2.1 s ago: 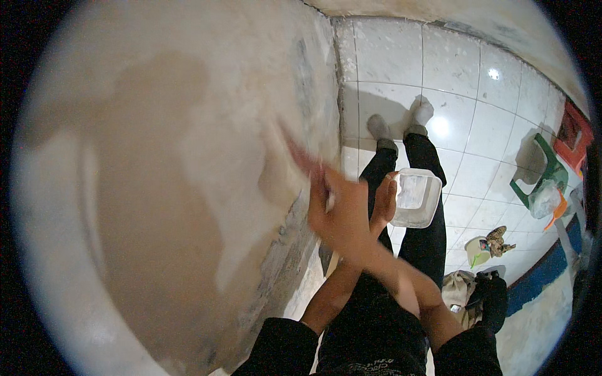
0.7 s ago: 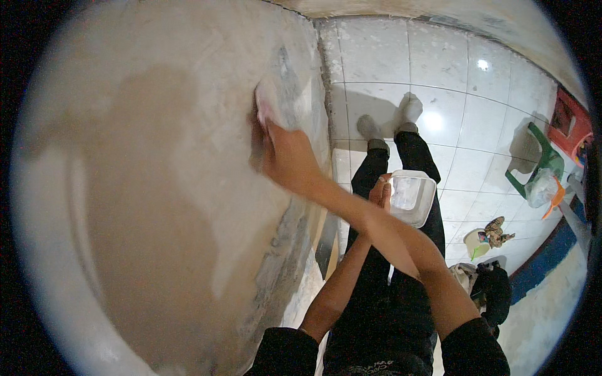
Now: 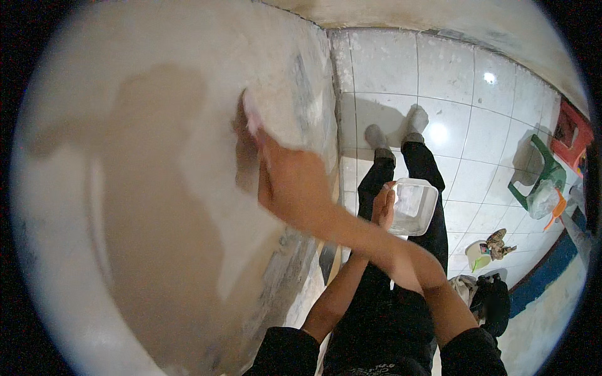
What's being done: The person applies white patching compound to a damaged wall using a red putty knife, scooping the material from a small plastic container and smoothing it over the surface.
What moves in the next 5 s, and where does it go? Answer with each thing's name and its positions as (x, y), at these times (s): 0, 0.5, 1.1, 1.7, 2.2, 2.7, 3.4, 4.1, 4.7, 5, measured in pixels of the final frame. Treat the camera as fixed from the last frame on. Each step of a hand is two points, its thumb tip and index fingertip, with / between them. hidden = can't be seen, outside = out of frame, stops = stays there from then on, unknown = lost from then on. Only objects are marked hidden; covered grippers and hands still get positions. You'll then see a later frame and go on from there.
red putty knife: (253, 120) (365, 278) hidden hidden hidden hidden hidden hidden hidden hidden
small clear plastic container: (412, 207) (412, 197) (512, 293) hidden hidden hidden hidden hidden hidden hidden
left hand: (392, 189)/(396, 184) (380, 190)/(397, 176) (481, 316)/(534, 230) unknown
right hand: (262, 171)/(256, 126) (402, 292)/(398, 280) unknown

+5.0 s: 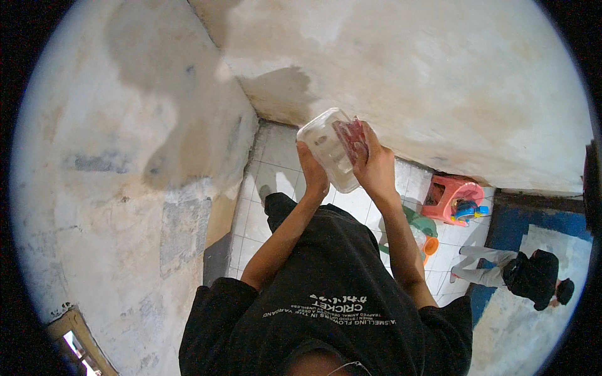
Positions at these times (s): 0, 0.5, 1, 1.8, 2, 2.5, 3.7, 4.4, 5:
red putty knife: (351, 140) (340, 149) (351, 147) (352, 154) (369, 148) (356, 156) (347, 161) (343, 169) (345, 168)
small clear plastic container: (332, 149) (332, 148) (343, 154) (342, 152) (344, 153) (341, 155) (349, 165) (347, 168) (342, 169)
left hand: (299, 143)/(315, 133) (302, 142)/(319, 132) (310, 140)/(327, 134) (308, 140)/(325, 133) (309, 141)/(326, 134) (306, 142)/(324, 135) (317, 151)/(334, 146) (316, 154)/(332, 150) (312, 151)/(326, 145)
right hand: (348, 149)/(353, 126) (352, 150)/(355, 130) (361, 148)/(359, 127) (370, 160)/(369, 142) (380, 157)/(381, 140) (375, 163)/(375, 147) (355, 163)/(356, 151) (354, 169)/(355, 154) (358, 166)/(358, 158)

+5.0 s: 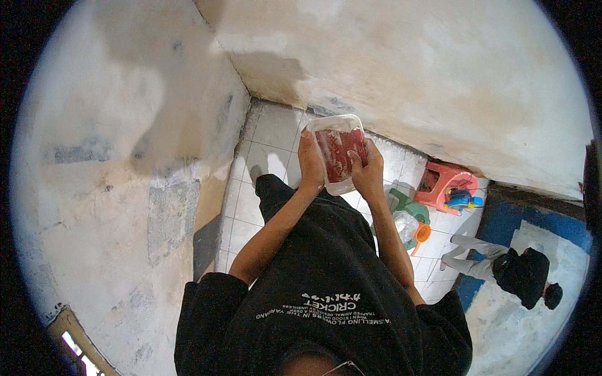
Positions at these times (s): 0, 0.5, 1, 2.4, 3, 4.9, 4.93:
red putty knife: (340, 152) (333, 160) (341, 161) (309, 129) (291, 103) (306, 112) (309, 110)
small clear plastic container: (337, 153) (332, 162) (313, 161) (276, 175) (277, 183) (293, 174) (293, 174)
left hand: (305, 133)/(321, 127) (311, 139)/(315, 130) (285, 143)/(300, 138) (249, 167)/(261, 162) (255, 177)/(264, 173) (274, 169)/(282, 169) (274, 169)/(282, 169)
right hand: (354, 150)/(354, 141) (347, 154)/(342, 147) (355, 157)/(347, 150) (314, 134)/(312, 128) (297, 101)/(294, 95) (312, 107)/(309, 106) (312, 105)/(310, 103)

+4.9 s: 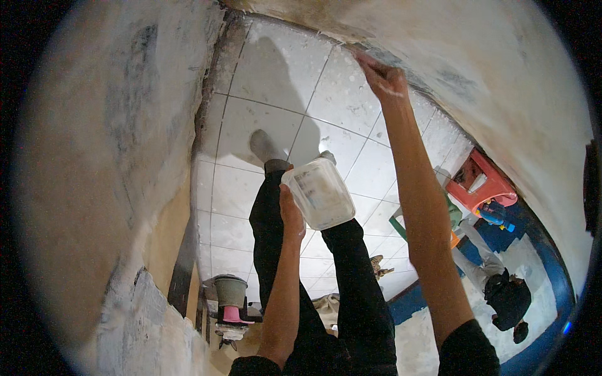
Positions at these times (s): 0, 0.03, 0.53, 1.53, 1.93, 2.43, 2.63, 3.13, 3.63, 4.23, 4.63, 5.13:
red putty knife: (363, 57) (370, 56) (368, 61) (376, 32) (350, 15) (373, 42) (414, 46) (393, 51) (381, 80) (404, 63) (386, 39) (373, 43)
small clear plastic container: (319, 194) (319, 194) (321, 197) (322, 198) (321, 193) (326, 195) (324, 198) (326, 200) (328, 201) (329, 204) (326, 203) (334, 200)
left hand: (282, 184)/(293, 171) (282, 185)/(293, 171) (285, 187)/(296, 173) (286, 189)/(296, 174) (286, 185)/(295, 170) (289, 183)/(300, 168) (290, 186)/(300, 173) (292, 187)/(302, 174) (294, 187)/(305, 173) (296, 188)/(306, 175) (296, 190)/(306, 176) (300, 185)/(308, 172)
right hand: (383, 52)/(372, 45) (383, 48)/(375, 39) (386, 57)/(374, 49) (382, 41)/(367, 24) (367, 13)/(348, 5) (388, 34)/(371, 24) (432, 51)/(415, 31) (402, 48)/(394, 39) (394, 83)/(384, 73) (423, 71)/(404, 60) (400, 44)/(389, 31) (377, 40)/(367, 31)

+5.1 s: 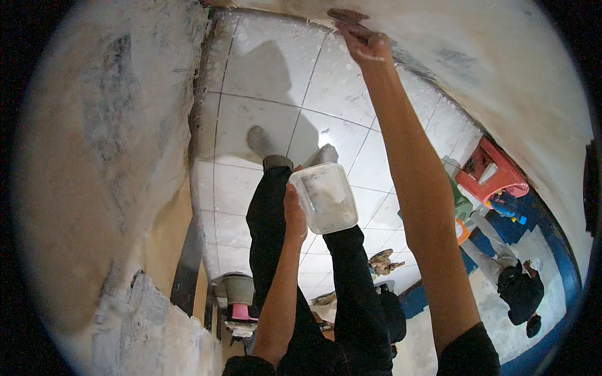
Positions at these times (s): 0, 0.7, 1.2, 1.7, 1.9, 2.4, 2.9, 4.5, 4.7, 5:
red putty knife: (353, 28) (374, 53) (370, 57) (402, 46) (397, 59) (359, 58) (358, 38) (393, 40) (405, 64) (422, 195)
small clear plastic container: (325, 198) (319, 198) (319, 200) (320, 200) (322, 200) (322, 201) (320, 200) (325, 198) (328, 191) (335, 188)
left hand: (286, 186)/(297, 171) (282, 186)/(295, 171) (283, 187)/(296, 172) (282, 189)/(298, 175) (284, 187)/(298, 173) (289, 186)/(302, 173) (284, 187)/(297, 173) (290, 183)/(303, 170) (287, 179)/(300, 161) (279, 180)/(301, 141)
right hand: (356, 24)/(345, 16) (401, 33)/(384, 25) (387, 50)/(370, 40) (428, 62)/(404, 43) (424, 49)/(402, 37) (380, 48)/(365, 43) (377, 38)/(353, 27) (399, 37)/(388, 23) (410, 81)/(404, 63) (452, 216)/(455, 194)

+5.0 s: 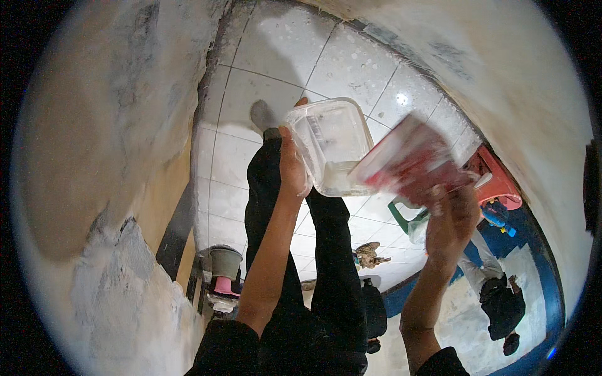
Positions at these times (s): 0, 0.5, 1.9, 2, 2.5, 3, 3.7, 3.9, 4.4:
red putty knife: (410, 163) (348, 174) (332, 173) (324, 180) (371, 165) (359, 172) (353, 163) (358, 165) (422, 118)
small clear plastic container: (331, 147) (346, 152) (337, 145) (337, 143) (338, 149) (350, 165) (362, 165) (358, 160) (306, 155)
left hand: (282, 128)/(307, 103) (275, 142)/(312, 120) (264, 163)/(287, 126) (263, 163)/(286, 124) (270, 150)/(292, 115) (291, 143)/(321, 116) (322, 145)/(338, 114) (315, 139)/(331, 110) (262, 146)/(274, 124)
right hand: (437, 186)/(442, 168) (370, 213)/(371, 187) (316, 225)/(325, 177) (325, 224)/(330, 178) (393, 190)/(387, 169) (391, 185)/(386, 174) (380, 166)/(374, 159) (388, 163)/(379, 154) (436, 125)/(426, 112)

